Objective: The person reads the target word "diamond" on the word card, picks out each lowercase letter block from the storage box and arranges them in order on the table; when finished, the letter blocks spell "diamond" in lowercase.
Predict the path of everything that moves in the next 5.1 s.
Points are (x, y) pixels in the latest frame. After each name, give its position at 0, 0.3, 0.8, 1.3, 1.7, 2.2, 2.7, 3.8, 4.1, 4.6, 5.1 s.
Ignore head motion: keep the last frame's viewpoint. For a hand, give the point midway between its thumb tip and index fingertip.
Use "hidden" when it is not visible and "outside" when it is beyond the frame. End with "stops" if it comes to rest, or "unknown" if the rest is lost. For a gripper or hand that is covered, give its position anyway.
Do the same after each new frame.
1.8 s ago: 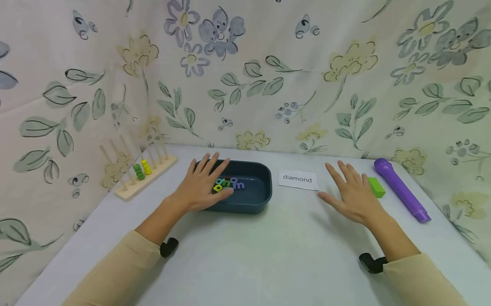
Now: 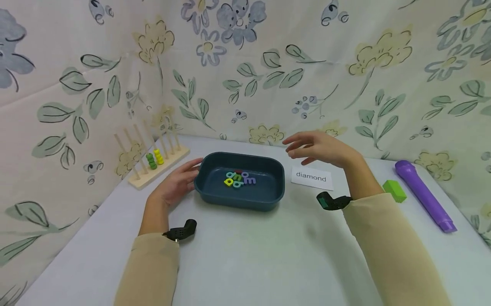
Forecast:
right hand: (286, 149) (268, 147) (252, 148) (245, 157) (241, 163) (237, 169) (236, 179) (236, 183) stops

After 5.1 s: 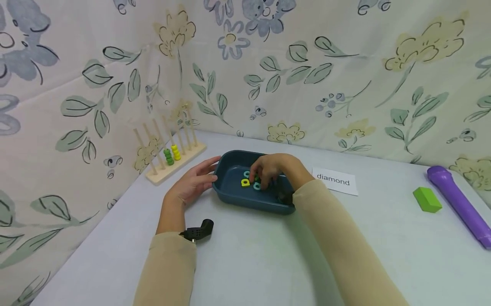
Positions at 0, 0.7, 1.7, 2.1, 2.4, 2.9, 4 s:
teal letter d block: (257, 186) (258, 185) (261, 177) (260, 178) (263, 171) (273, 166) (294, 171)
right hand: (256, 187) (259, 188) (262, 179) (259, 178) (263, 170) (271, 170) (291, 169)

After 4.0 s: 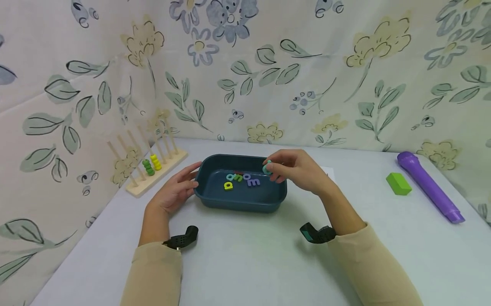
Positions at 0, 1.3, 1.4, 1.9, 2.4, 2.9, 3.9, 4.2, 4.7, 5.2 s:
teal letter d block: (267, 168) (295, 180) (297, 180) (301, 185) (298, 191) (296, 194) (298, 197) stops
right hand: (266, 168) (293, 181) (294, 181) (300, 189) (298, 194) (295, 197) (297, 201) stops

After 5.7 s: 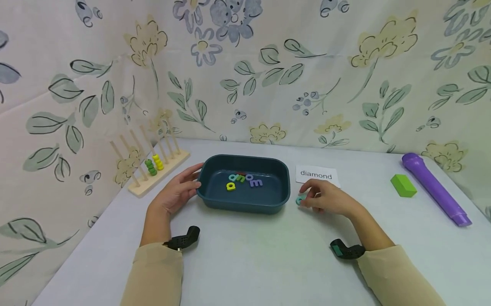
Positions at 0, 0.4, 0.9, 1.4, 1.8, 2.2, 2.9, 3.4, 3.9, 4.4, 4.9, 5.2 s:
right hand: (302, 200) (303, 180) (285, 166) (261, 154) (247, 154) (239, 163) (241, 174) (242, 181) (241, 182) (242, 183) (243, 185) (240, 186)

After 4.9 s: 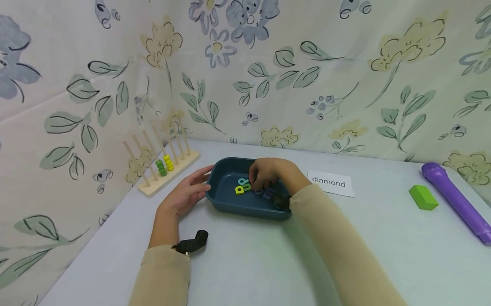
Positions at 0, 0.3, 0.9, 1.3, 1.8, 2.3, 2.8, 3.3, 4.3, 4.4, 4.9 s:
dark red letter i block: hidden hidden hidden (252, 183) (249, 179) (259, 166) (283, 163) (303, 172) (328, 188) (330, 191) (327, 204)
right hand: (253, 189) (251, 190) (252, 190) (251, 188) (249, 180) (259, 169) (282, 167) (302, 176) (326, 194) (327, 197) (325, 208)

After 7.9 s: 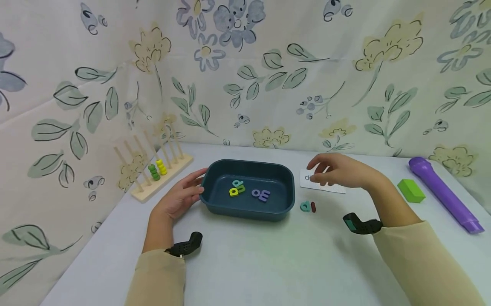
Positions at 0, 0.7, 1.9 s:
right hand: (309, 177) (286, 160) (243, 170)

